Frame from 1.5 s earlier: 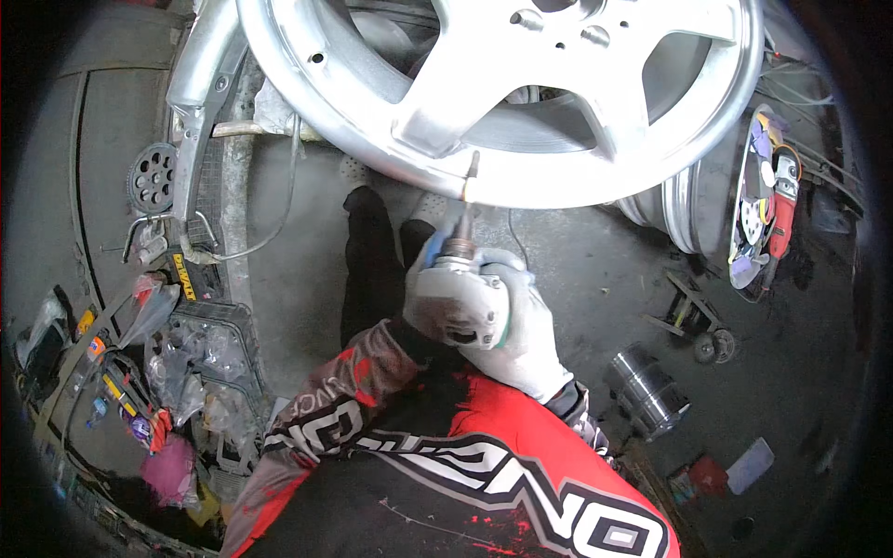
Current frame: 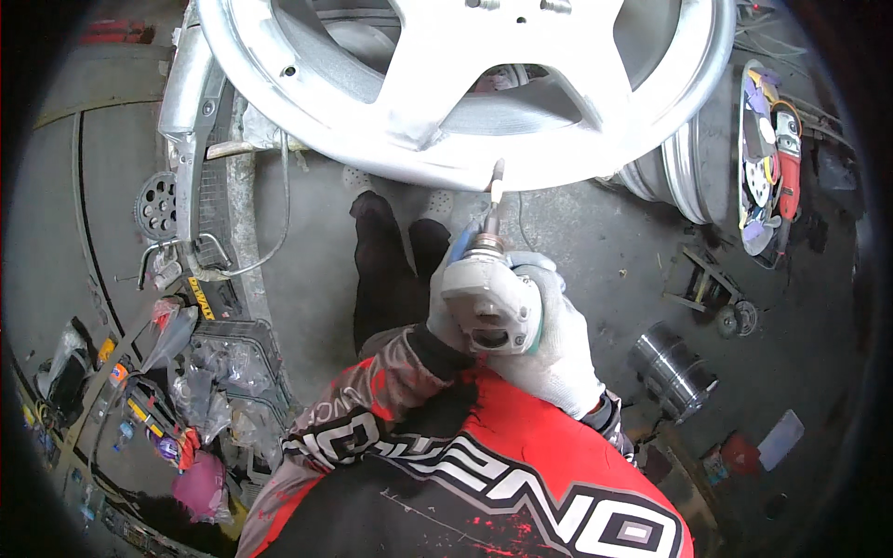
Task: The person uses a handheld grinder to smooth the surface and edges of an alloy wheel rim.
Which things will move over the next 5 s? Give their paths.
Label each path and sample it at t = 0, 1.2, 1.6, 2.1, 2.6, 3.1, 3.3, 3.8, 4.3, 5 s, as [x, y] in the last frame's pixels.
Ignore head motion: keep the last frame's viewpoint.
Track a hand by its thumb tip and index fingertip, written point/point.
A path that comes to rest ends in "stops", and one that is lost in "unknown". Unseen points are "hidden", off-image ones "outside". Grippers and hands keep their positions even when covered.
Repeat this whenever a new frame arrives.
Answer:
green and silver angle grinder with sanding bit: [488, 296] [428, 300] [470, 292] [479, 293] [473, 294] [463, 292] [465, 291] [474, 286] [440, 287] [459, 286]
left hand: [461, 225]/[537, 260] [410, 230]/[465, 246] [440, 222]/[495, 246] [449, 225]/[506, 249] [442, 229]/[502, 255] [441, 222]/[496, 245] [440, 226]/[496, 245] [445, 220]/[491, 242] [421, 217]/[463, 238] [434, 218]/[493, 242]
right hand: [486, 327]/[512, 280] [442, 339]/[463, 267] [468, 328]/[493, 271] [472, 326]/[496, 277] [474, 323]/[496, 275] [471, 326]/[493, 274] [474, 323]/[494, 272] [477, 323]/[501, 269] [453, 322]/[471, 266] [466, 319]/[486, 263]

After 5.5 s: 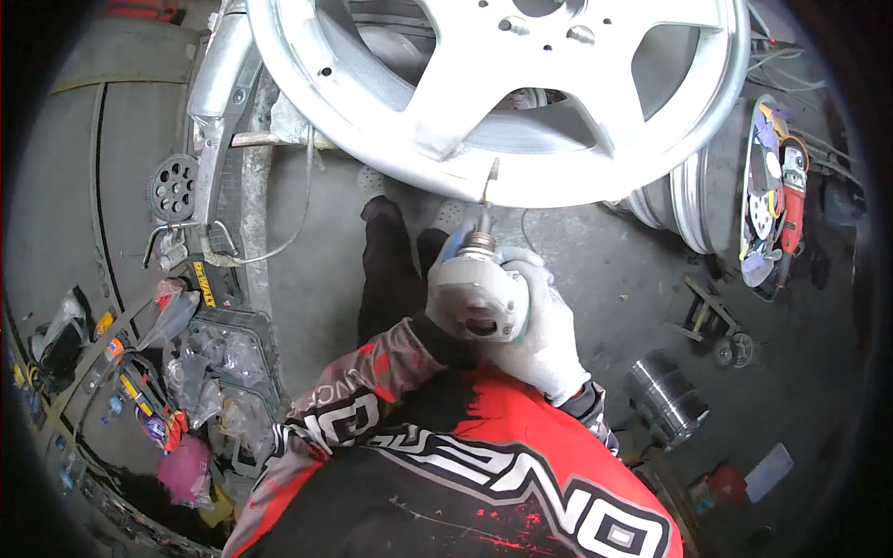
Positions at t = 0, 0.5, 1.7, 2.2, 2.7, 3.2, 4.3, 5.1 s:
green and silver angle grinder with sanding bit: [477, 292] [504, 285] [497, 292] [492, 294] [489, 297] [467, 299] [431, 300] [421, 298]
left hand: [453, 220]/[521, 257] [474, 218]/[546, 252] [474, 220]/[542, 259] [467, 220]/[532, 259] [468, 225]/[533, 270] [443, 227]/[508, 254] [408, 231]/[449, 256] [410, 230]/[481, 256]
right hand: [478, 322]/[502, 272] [491, 321]/[519, 263] [489, 316]/[514, 271] [481, 315]/[505, 281] [480, 315]/[503, 280] [470, 322]/[490, 282] [449, 331]/[464, 280] [447, 327]/[463, 264]

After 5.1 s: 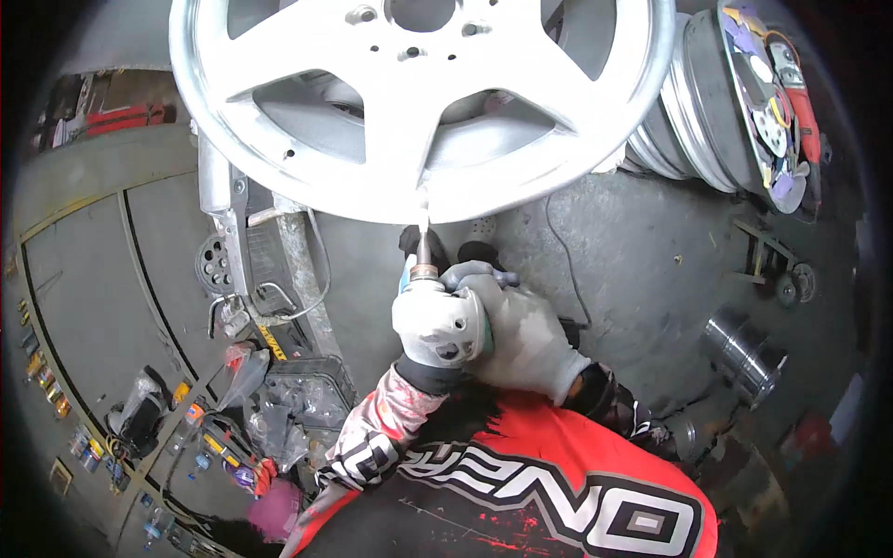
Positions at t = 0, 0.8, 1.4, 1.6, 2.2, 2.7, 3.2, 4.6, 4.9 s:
green and silver angle grinder with sanding bit: [437, 319] [465, 299] [476, 305] [450, 312] [476, 301] [484, 303] [488, 300] [507, 285] [514, 283]
left hand: [416, 259]/[490, 265] [447, 236]/[495, 253] [457, 240]/[523, 257] [464, 261]/[496, 262] [452, 234]/[519, 250] [452, 240]/[509, 248] [453, 240]/[512, 250] [471, 230]/[532, 242] [478, 226]/[544, 240]
right hand: [465, 341]/[461, 281] [487, 323]/[491, 266] [496, 324]/[498, 275] [481, 327]/[481, 277] [494, 325]/[499, 271] [497, 321]/[503, 275] [494, 319]/[499, 275] [502, 318]/[512, 268] [510, 316]/[523, 261]

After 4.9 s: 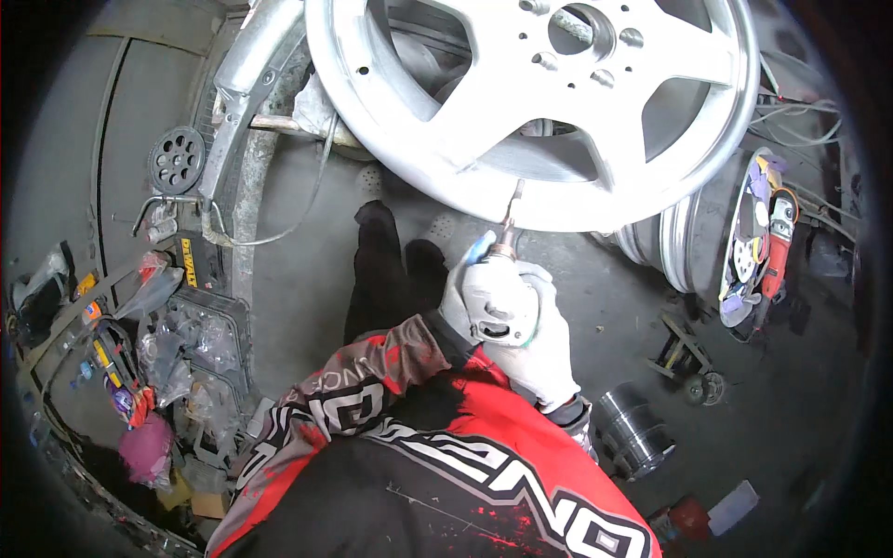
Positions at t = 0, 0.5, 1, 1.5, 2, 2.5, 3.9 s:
green and silver angle grinder with sanding bit: [500, 294] [509, 292] [479, 287] [491, 286] [520, 292] [492, 283] [531, 276]
left hand: [485, 230]/[542, 268] [488, 233]/[546, 270] [454, 223]/[516, 256] [470, 225]/[525, 258] [493, 233]/[543, 262] [464, 223]/[525, 252] [505, 220]/[533, 228]
right hand: [485, 323]/[518, 279] [493, 324]/[526, 277] [466, 317]/[499, 271] [479, 317]/[511, 265] [499, 323]/[535, 270] [478, 317]/[511, 261] [510, 315]/[546, 254]

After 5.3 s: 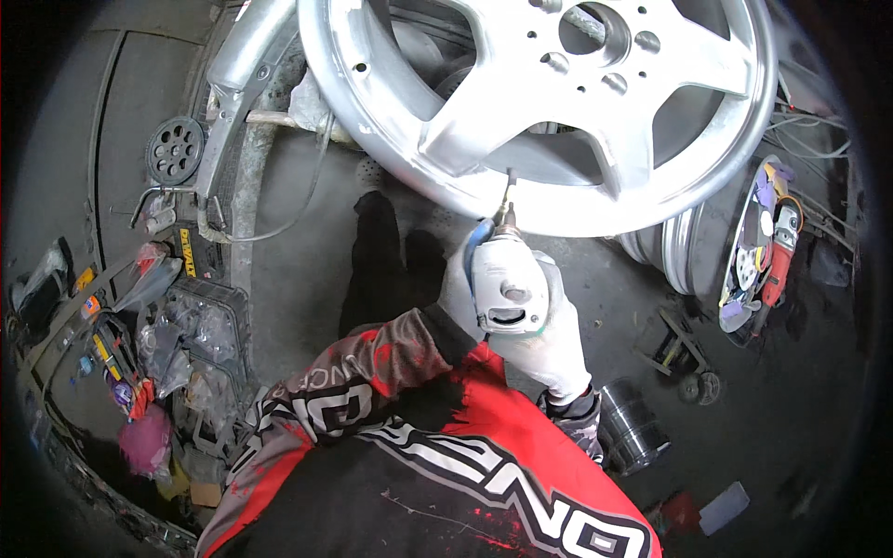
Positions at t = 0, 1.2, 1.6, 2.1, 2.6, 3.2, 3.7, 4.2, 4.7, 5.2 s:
green and silver angle grinder with sanding bit: [508, 280] [489, 285] [518, 289] [491, 290] [493, 290] [521, 301] [479, 296] [499, 300] [494, 303] [474, 297]
left hand: [476, 224]/[511, 233] [458, 221]/[519, 249] [486, 227]/[534, 250] [466, 226]/[524, 256] [463, 224]/[524, 257] [499, 238]/[546, 270] [452, 227]/[516, 261] [481, 236]/[537, 274] [471, 236]/[529, 272] [455, 231]/[515, 265]
right hand: [489, 316]/[525, 258] [474, 318]/[506, 260] [496, 324]/[535, 267] [472, 325]/[509, 268] [474, 322]/[509, 269] [494, 329]/[533, 283] [462, 327]/[495, 275] [481, 329]/[517, 279] [474, 333]/[511, 282] [464, 325]/[497, 276]

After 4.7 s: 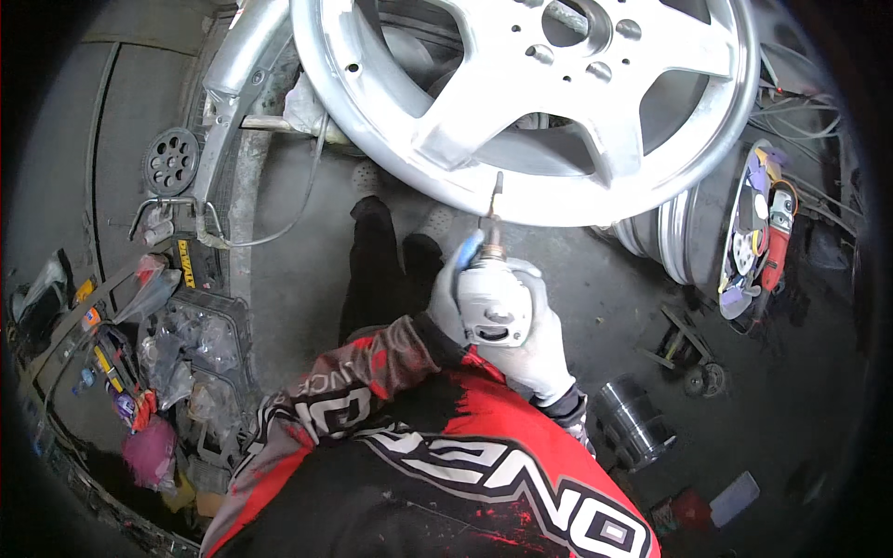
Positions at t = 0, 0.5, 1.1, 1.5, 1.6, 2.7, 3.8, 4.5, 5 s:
green and silver angle grinder with sanding bit: [493, 297] [473, 293] [507, 305] [455, 297] [485, 306] [570, 333] [551, 321] [543, 313] [556, 308]
left hand: [466, 233]/[526, 265] [451, 228]/[512, 259] [486, 240]/[540, 278] [425, 228]/[492, 259] [446, 232]/[516, 263] [543, 302]/[549, 301] [602, 284]/[591, 310] [597, 269]/[594, 303] [604, 271]/[612, 286]
right hand: [474, 329]/[508, 275] [463, 321]/[494, 270] [487, 330]/[521, 288] [447, 328]/[476, 270] [460, 336]/[497, 269] [570, 334]/[603, 313] unknown

